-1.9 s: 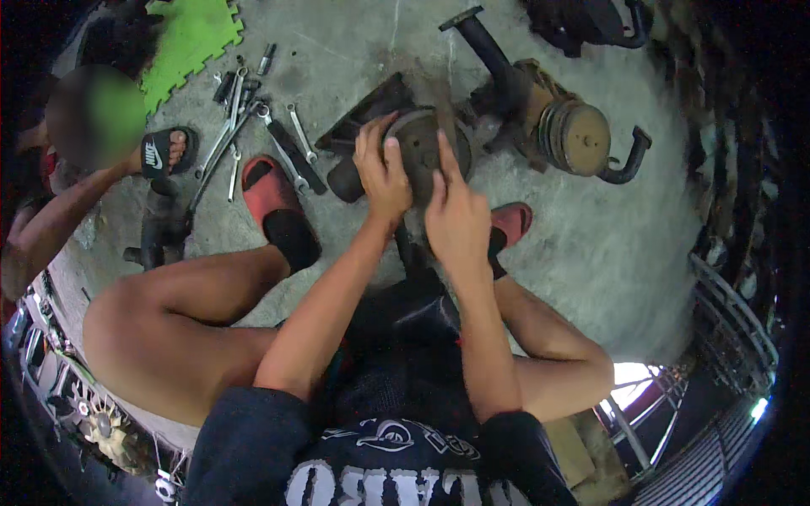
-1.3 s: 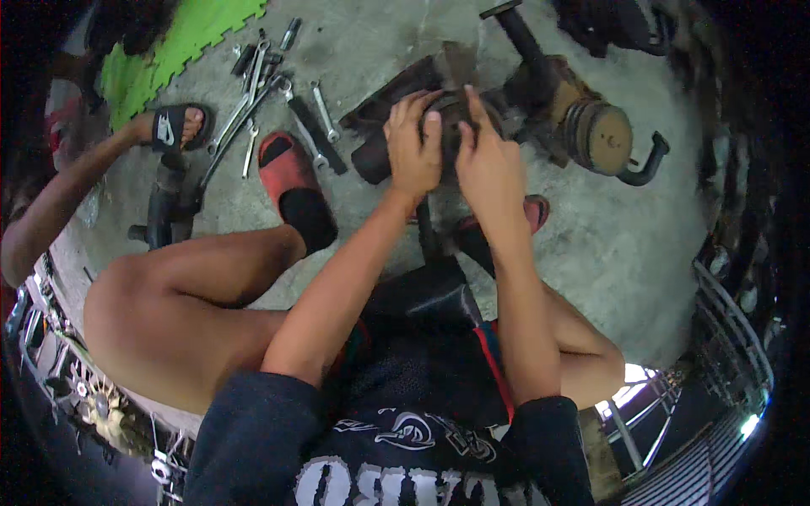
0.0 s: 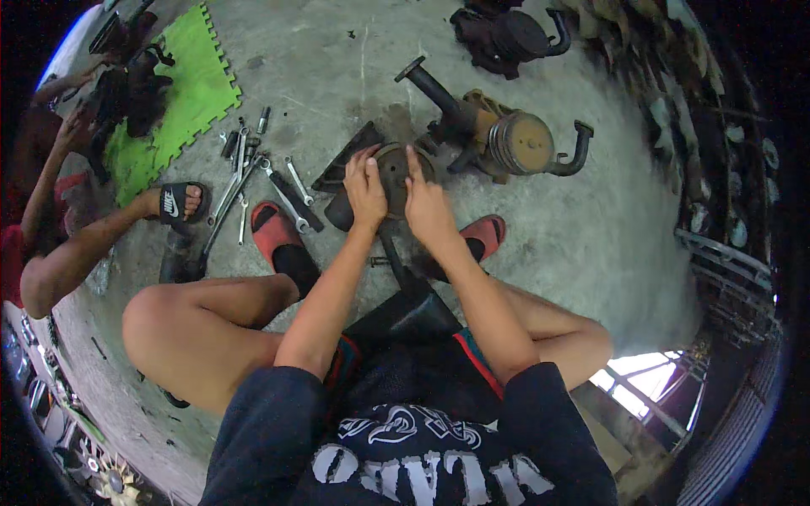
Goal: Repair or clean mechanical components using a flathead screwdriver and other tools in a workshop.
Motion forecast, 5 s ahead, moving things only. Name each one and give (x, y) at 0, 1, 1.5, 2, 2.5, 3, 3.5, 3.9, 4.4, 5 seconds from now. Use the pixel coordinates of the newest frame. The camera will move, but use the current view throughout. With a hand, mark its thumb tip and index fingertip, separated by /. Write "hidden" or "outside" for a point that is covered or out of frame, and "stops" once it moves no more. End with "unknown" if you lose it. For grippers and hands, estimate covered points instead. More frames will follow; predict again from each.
flat rusty metal scraper blade: (406, 139) (422, 210) (422, 206) (411, 200) (396, 203) (402, 205) (433, 224) (408, 188) (395, 214) (380, 205)
left hand: (370, 159)/(377, 148) (366, 161)/(369, 151) (362, 156)/(366, 150) (361, 157)/(369, 152) (360, 158)/(367, 153) (362, 164)/(368, 158) (378, 162)/(378, 154) (374, 161)/(375, 150) (359, 178)/(353, 167) (343, 156)/(366, 156)
right hand: (407, 190)/(415, 153) (435, 262)/(439, 225) (429, 254)/(435, 219) (419, 247)/(421, 213) (409, 251)/(408, 217) (419, 254)/(413, 220) (439, 242)/(436, 214) (414, 230)/(416, 194) (422, 255)/(422, 222) (389, 261)/(393, 222)

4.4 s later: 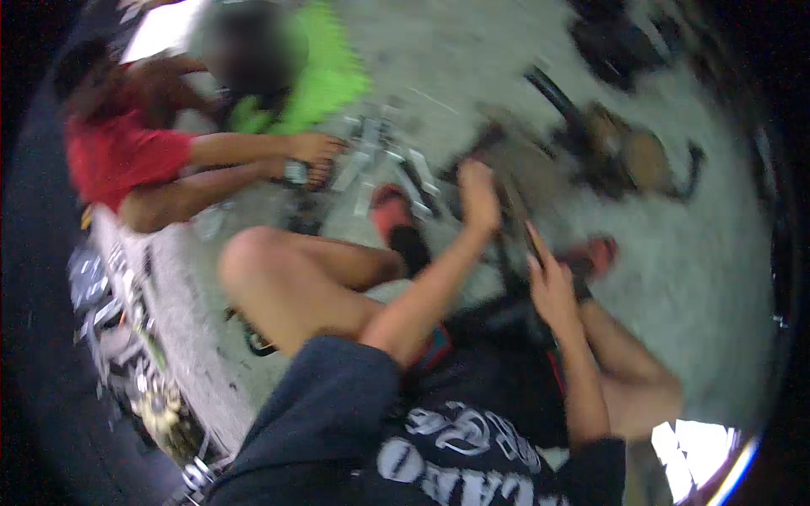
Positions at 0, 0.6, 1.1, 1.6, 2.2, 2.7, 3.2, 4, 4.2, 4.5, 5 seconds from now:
flat rusty metal scraper blade: (520, 211) (507, 202) (533, 186) (532, 222) (541, 215) (557, 227) (560, 245) (573, 234) (553, 197) (556, 224) (541, 198)
left hand: (491, 174)/(487, 163) (478, 148)/(500, 154) (465, 134)/(483, 140) (478, 142)/(491, 143) (472, 134)/(490, 136) (470, 142)/(487, 145) (475, 147)/(487, 152) (477, 147)/(486, 154) (476, 147)/(487, 154) (472, 143)/(479, 156) (472, 142)/(482, 155)
right hand: (539, 258)/(544, 224) (507, 259)/(517, 220) (537, 215)/(544, 201) (554, 254)/(553, 248) (569, 238)/(573, 248) (577, 246)/(582, 258) (574, 268)/(568, 288) (588, 262)/(579, 277) (569, 212)/(565, 225) (572, 250)/(572, 262) (554, 223)/(550, 243)

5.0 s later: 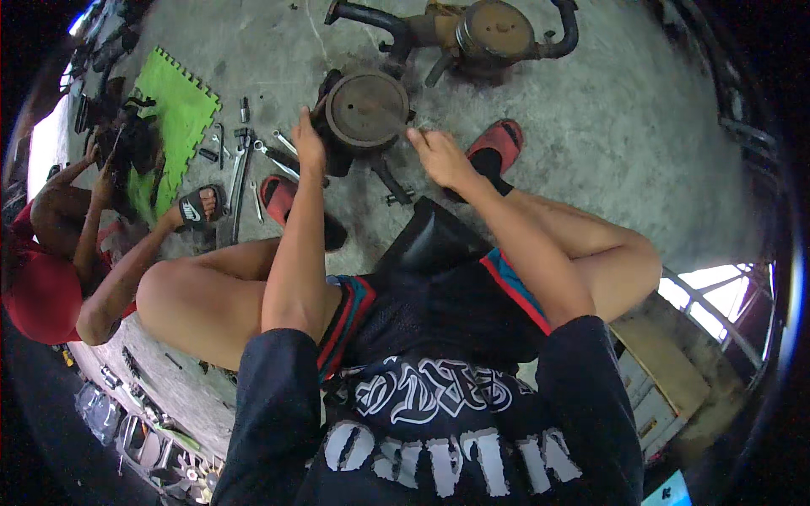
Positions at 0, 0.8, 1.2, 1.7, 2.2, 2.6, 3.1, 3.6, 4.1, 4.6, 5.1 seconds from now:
flat rusty metal scraper blade: (390, 119) (454, 136) (451, 122) (450, 133) (455, 140) (457, 144) (465, 99) (417, 74) (415, 77) (438, 66) (441, 59)
dark water pump with grey pulley: (366, 110) (363, 112) (359, 111) (359, 110) (370, 108) (373, 111) (374, 104) (366, 117) (375, 121) (389, 110) (398, 112)
left hand: (297, 108)/(317, 113) (300, 101)/(317, 103) (324, 108)/(325, 100) (308, 119)/(307, 120) (318, 145)/(311, 150) (347, 151)/(321, 145) (318, 143)/(348, 143) (314, 153)/(339, 153) (321, 160)/(330, 165) (335, 151)/(340, 155) (337, 152)/(343, 153)
right hand: (412, 134)/(425, 154) (482, 150)/(496, 162) (479, 143)/(492, 155) (471, 149)/(483, 155) (478, 151)/(492, 154) (474, 156)/(485, 154) (474, 132)/(495, 132) (395, 120)/(414, 118) (391, 118)/(407, 107) (420, 107)/(442, 98) (423, 102)/(447, 87)

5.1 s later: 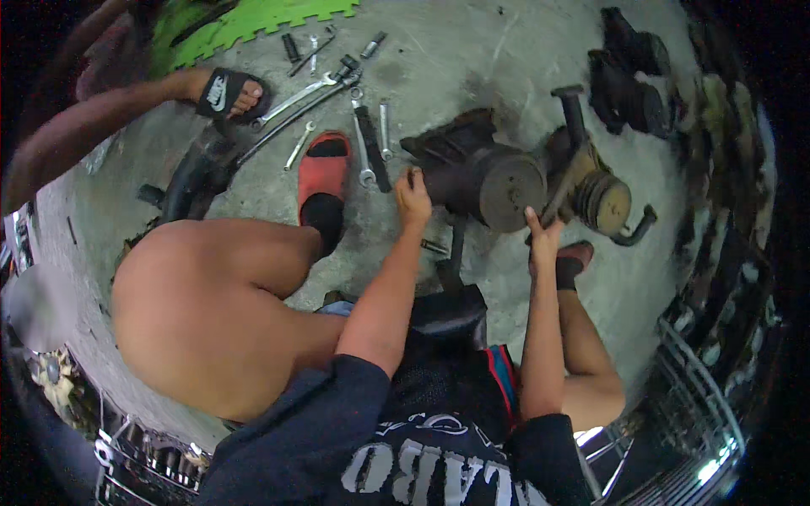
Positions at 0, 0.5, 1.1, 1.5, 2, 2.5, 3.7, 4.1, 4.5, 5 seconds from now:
flat rusty metal scraper blade: (563, 187) (555, 203) (458, 209) (456, 212) (472, 228) (455, 218) (464, 219) (489, 226) (468, 217) (454, 213)
dark water pump with grey pulley: (496, 187) (497, 178) (484, 175) (487, 177) (492, 178) (490, 179) (485, 177) (481, 173) (481, 171) (484, 186)
left hand: (415, 167)/(411, 167) (471, 98)/(449, 84) (515, 139)/(499, 119) (513, 153)/(503, 135) (519, 155)/(506, 136) (518, 157)/(508, 140) (523, 163)/(505, 123) (520, 156)/(501, 121) (521, 164)/(501, 119) (526, 179)/(518, 142)
right hand: (526, 206)/(541, 201) (538, 227)/(540, 219) (475, 237)/(481, 228) (473, 235)/(480, 227) (493, 253)/(498, 244) (477, 244)/(486, 234) (480, 242)/(483, 226) (501, 243)/(507, 226) (483, 235)/(486, 220) (478, 235)/(484, 222)

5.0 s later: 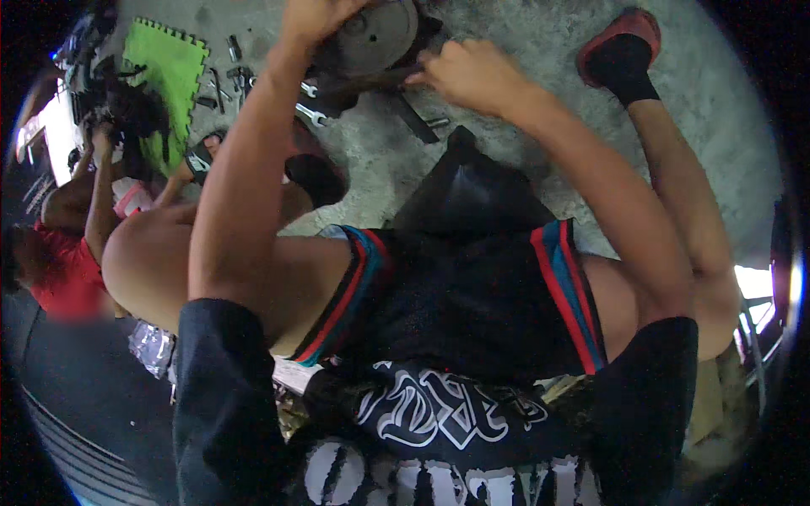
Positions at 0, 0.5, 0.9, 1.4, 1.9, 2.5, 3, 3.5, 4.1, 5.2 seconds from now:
flat rusty metal scraper blade: (370, 83) (493, 91) (392, 74) (391, 81) (390, 89) (390, 94) (389, 98) (393, 70) (405, 72) (390, 73)
dark water pump with grey pulley: (371, 35) (362, 51) (374, 44) (362, 68) (365, 58) (368, 68) (358, 69) (336, 85) (389, 46) (361, 40)
left hand: outside outside outside (379, 4)/outside outside outside outside outside outside (429, 6)/(419, 1)
right hand: (419, 80)/(430, 61) (532, 84)/(547, 73) (437, 72)/(458, 53) outside (443, 86)/(471, 73) (485, 30)/(507, 16) (453, 93)/(470, 81) (445, 68)/(480, 67) (448, 74)/(467, 58) (453, 59)/(466, 45)

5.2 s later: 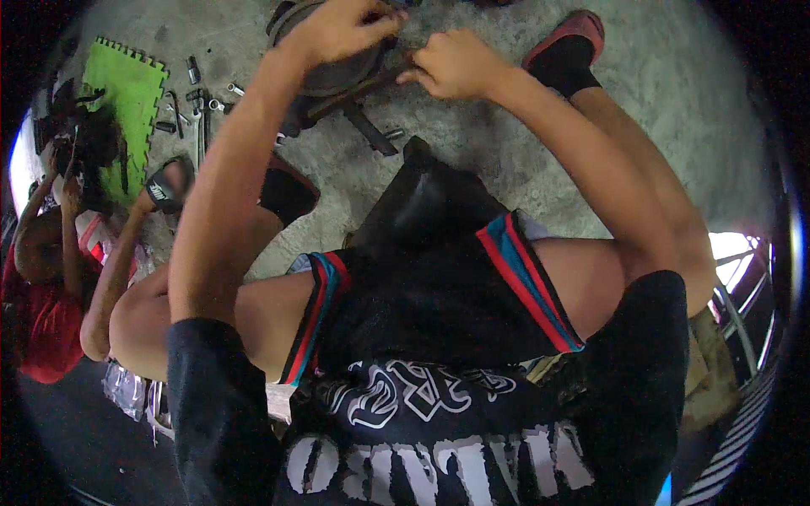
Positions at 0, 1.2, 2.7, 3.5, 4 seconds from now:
flat rusty metal scraper blade: (354, 92) (354, 93) (343, 92) (350, 93) (365, 114)
left hand: (399, 30)/(387, 24) (386, 5)/outside (387, 19)/(365, 1) (363, 19)/outside (424, 18)/outside
right hand: (414, 79)/(426, 65) (408, 78)/(422, 69) (396, 85)/(403, 71) (388, 88)/(401, 76) (420, 101)/(434, 88)

